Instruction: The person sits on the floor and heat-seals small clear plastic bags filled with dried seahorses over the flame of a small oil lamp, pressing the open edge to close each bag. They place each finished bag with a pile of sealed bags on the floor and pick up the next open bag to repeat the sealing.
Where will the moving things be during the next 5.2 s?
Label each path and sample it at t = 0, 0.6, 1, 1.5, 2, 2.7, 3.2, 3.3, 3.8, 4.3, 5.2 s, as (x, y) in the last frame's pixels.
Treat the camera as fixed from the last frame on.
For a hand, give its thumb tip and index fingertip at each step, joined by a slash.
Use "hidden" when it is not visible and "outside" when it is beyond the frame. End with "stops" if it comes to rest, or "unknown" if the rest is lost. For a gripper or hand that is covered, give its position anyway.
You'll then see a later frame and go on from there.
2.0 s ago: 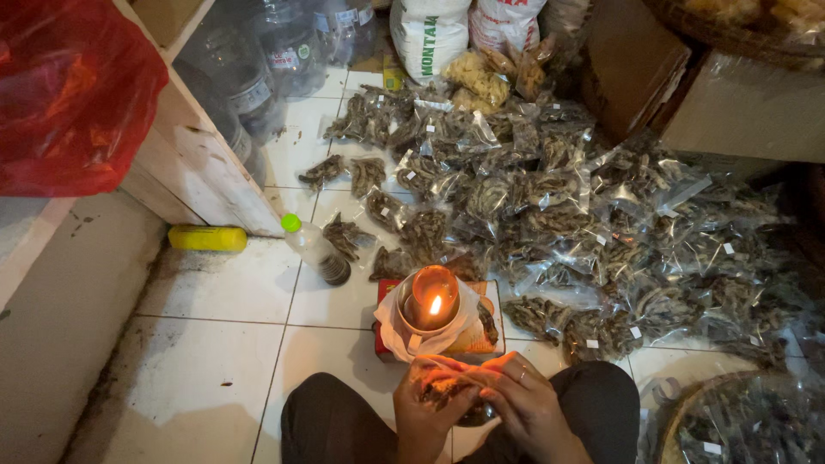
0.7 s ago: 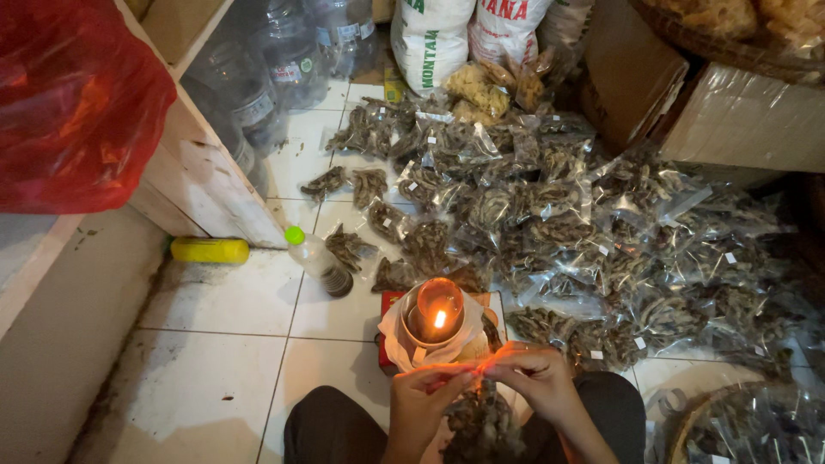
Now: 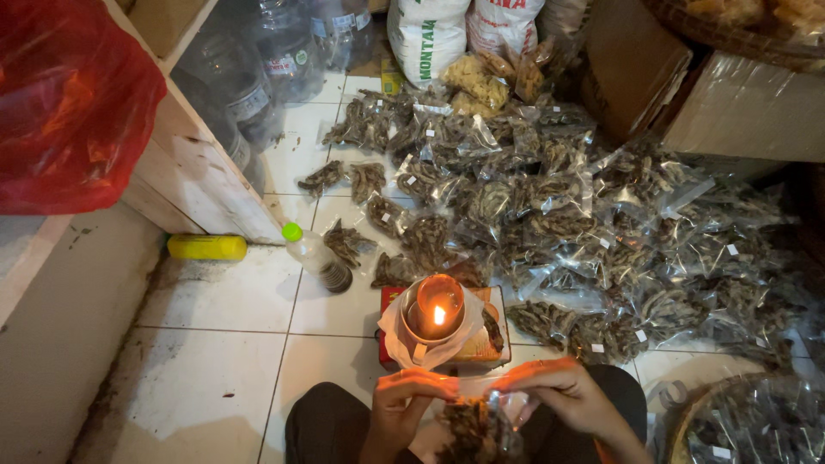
clear plastic bag of dried seahorses: (477, 423) (467, 414) (463, 408) (457, 394) (450, 389) (449, 387) (446, 385) (445, 385) (443, 385) (436, 382) (433, 385)
left hand: (435, 389)/(447, 391) (448, 365)/(422, 348) (447, 360)/(444, 353) (442, 347)/(439, 344) (438, 337)/(433, 336) (438, 339)/(434, 340) (431, 339)/(427, 342) (430, 340)/(427, 342) (423, 343)/(421, 346) (414, 347)/(413, 347) (409, 346)/(405, 351)
right hand: (532, 390)/(510, 389) (500, 370)/(484, 364) (495, 355)/(480, 354) (460, 340)/(456, 342) (454, 337)/(457, 336) (457, 338)/(461, 338) (457, 337)/(461, 334) (458, 336)/(462, 334) (458, 336)/(461, 334) (454, 336)/(458, 335) (450, 337)/(453, 332)

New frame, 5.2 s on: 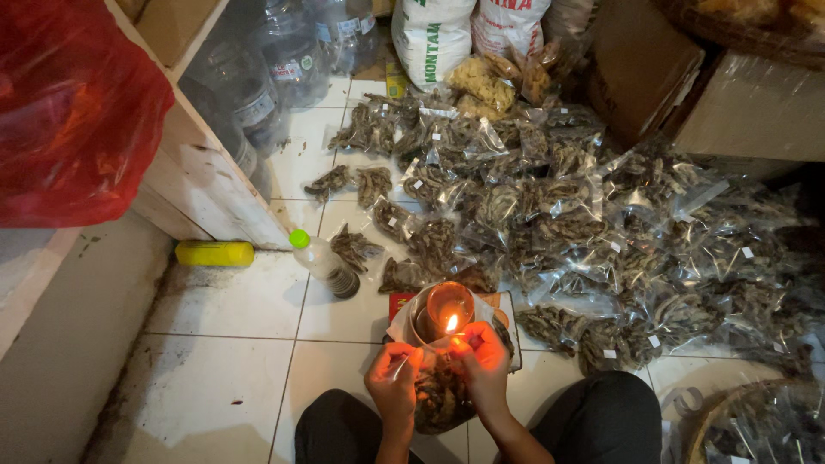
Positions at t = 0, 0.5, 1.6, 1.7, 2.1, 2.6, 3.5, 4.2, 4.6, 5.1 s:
clear plastic bag of dried seahorses: (441, 391) (438, 389) (442, 396) (445, 399) (455, 392) (466, 397) (468, 378) (470, 378) (484, 374) (501, 375)
left hand: (416, 351)/(413, 356) (414, 353)/(412, 356) (415, 361)/(412, 365) (419, 364)/(416, 360) (448, 374)/(437, 370) (446, 353)/(441, 357) (438, 343)/(437, 346) (441, 344)/(438, 343) (458, 341)/(451, 341) (472, 342)/(466, 340)
right hand: (458, 342)/(460, 337) (459, 341)/(462, 342) (464, 346)/(469, 344) (473, 353)/(493, 341) (484, 373)/(484, 361) (482, 354)/(477, 356) (483, 336)/(477, 335) (495, 336)/(493, 334) (514, 332)/(510, 330) (535, 332)/(529, 332)

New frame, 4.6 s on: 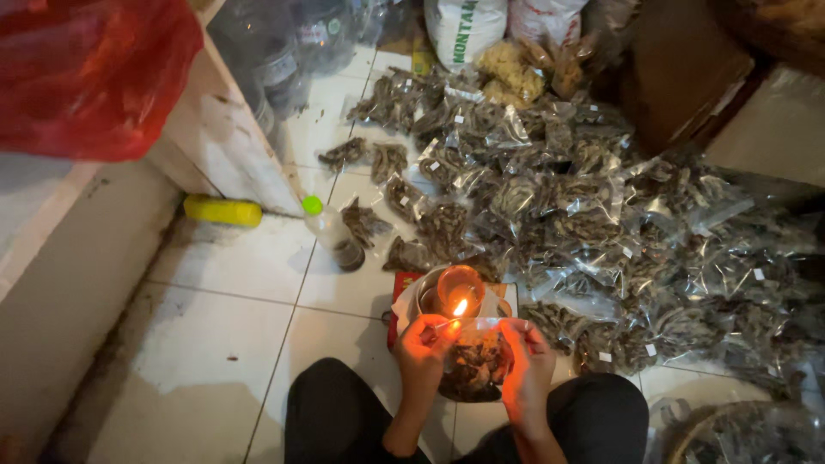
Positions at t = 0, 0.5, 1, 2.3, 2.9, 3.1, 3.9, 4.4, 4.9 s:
clear plastic bag of dried seahorses: (474, 362) (487, 364) (489, 362) (487, 361) (488, 362) (489, 372) (539, 402) (670, 188) (670, 188)
left hand: (454, 327)/(447, 326) (469, 330)/(462, 327) (468, 328)/(461, 325) (459, 329)/(458, 326) (462, 329)/(460, 328) (473, 345)/(470, 346) (491, 393)/(481, 377) (443, 358)/(444, 359) (445, 355)/(444, 361)
right hand: (510, 325)/(507, 323) (532, 327)/(526, 327) (538, 334)/(534, 333) (536, 340)/(534, 340) (539, 337)/(536, 336) (527, 347)/(549, 325) (598, 379)/(591, 377) (787, 352)/(822, 356) (779, 428)/(799, 420)

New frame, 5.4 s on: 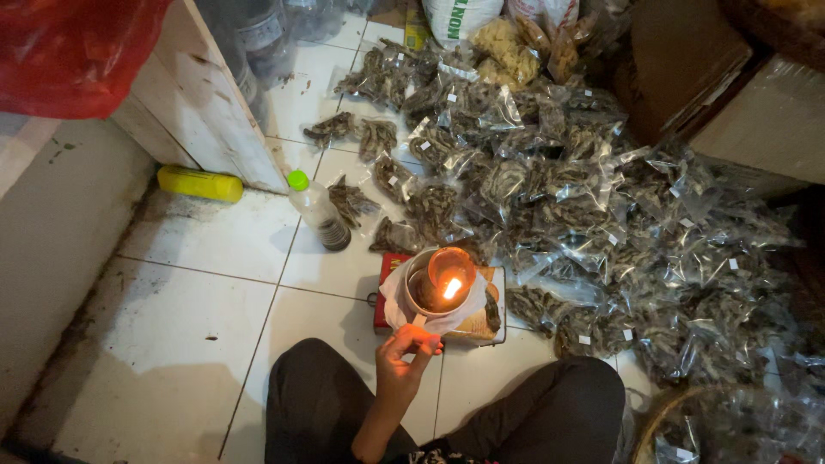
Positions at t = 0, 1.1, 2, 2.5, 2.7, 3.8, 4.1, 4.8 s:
clear plastic bag of dried seahorses: hidden (494, 390) (450, 433) (443, 433) (443, 433) (438, 366) (443, 354) (446, 354)
left hand: (434, 339)/(436, 341) (500, 414)/(481, 350) (437, 397)/(438, 401) (408, 394)/(424, 390) (419, 390)/(418, 374) (432, 324)/(425, 320) (436, 312)/(430, 309) (437, 314)/(434, 309)
right hand: (781, 429)/(787, 421) (510, 379)/(541, 322) (470, 399)/(471, 407) (484, 400)/(463, 394) (486, 396)/(467, 395) (453, 323)/(457, 316) (459, 314)/(466, 311) (462, 310)/(467, 312)

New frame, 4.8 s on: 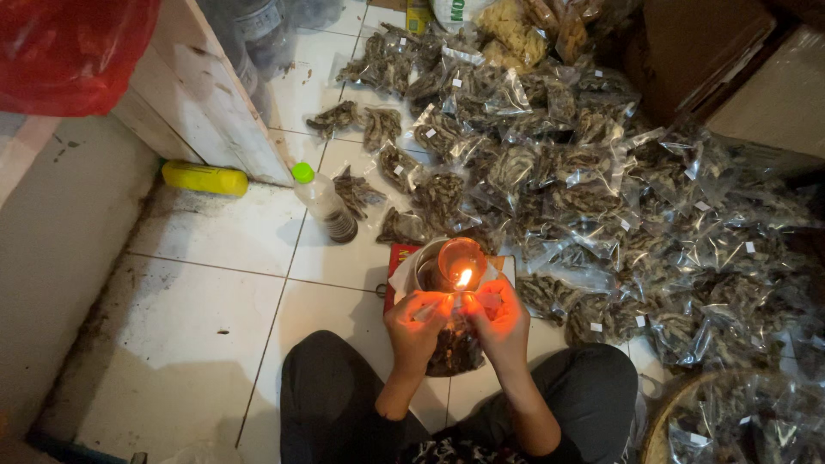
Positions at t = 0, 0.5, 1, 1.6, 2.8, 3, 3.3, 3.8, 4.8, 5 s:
clear plastic bag of dried seahorses: (455, 343) (455, 340) (455, 340) (453, 339) (452, 339) (452, 340) (452, 338) (452, 334) (465, 328) (465, 328)
left hand: (446, 303)/(442, 299) (445, 307)/(442, 302) (444, 308)/(442, 306) (441, 309)/(438, 308) (432, 315)/(430, 313) (431, 317)/(428, 313) (432, 316)/(429, 314) (430, 307)/(429, 307) (445, 297)/(442, 297) (445, 297)/(444, 298)
right hand: (470, 299)/(476, 301) (471, 298)/(479, 299) (476, 298)/(484, 296) (477, 294)/(481, 290) (475, 296)/(475, 294) (475, 298)/(473, 297) (476, 296)/(475, 295) (477, 292)/(477, 291) (502, 295)/(505, 293) (503, 295)/(506, 294)

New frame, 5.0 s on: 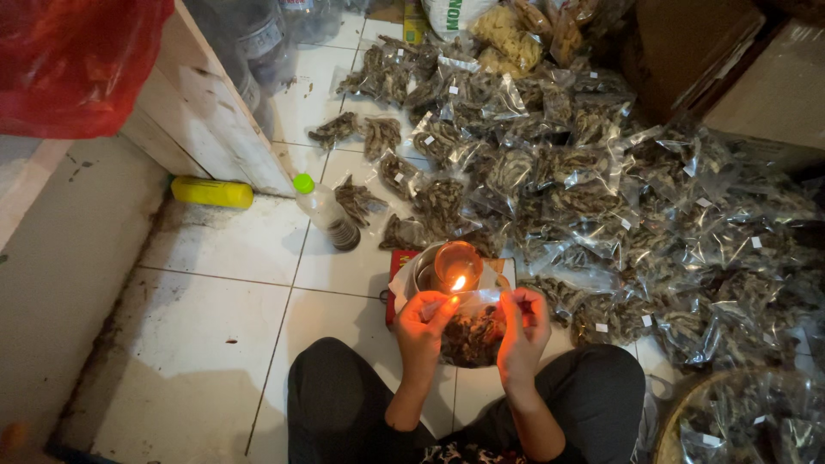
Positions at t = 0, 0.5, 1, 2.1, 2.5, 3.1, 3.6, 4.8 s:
clear plastic bag of dried seahorses: (472, 333) (476, 332) (481, 332) (486, 334) (486, 336) (485, 339) (486, 339) (556, 327)
left hand: (450, 301)/(450, 303) (452, 302)/(450, 303) (454, 305)/(448, 304) (455, 305)/(447, 304) (453, 307)/(449, 305) (453, 309)/(452, 305) (455, 312)/(452, 309) (469, 363)/(463, 356)
right hand: (508, 299)/(512, 297) (517, 303)/(519, 301) (526, 306)/(528, 306) (537, 314)/(540, 311) (542, 320)/(546, 316) (541, 319)/(545, 317) (541, 322)/(545, 319) (598, 300)/(591, 295)

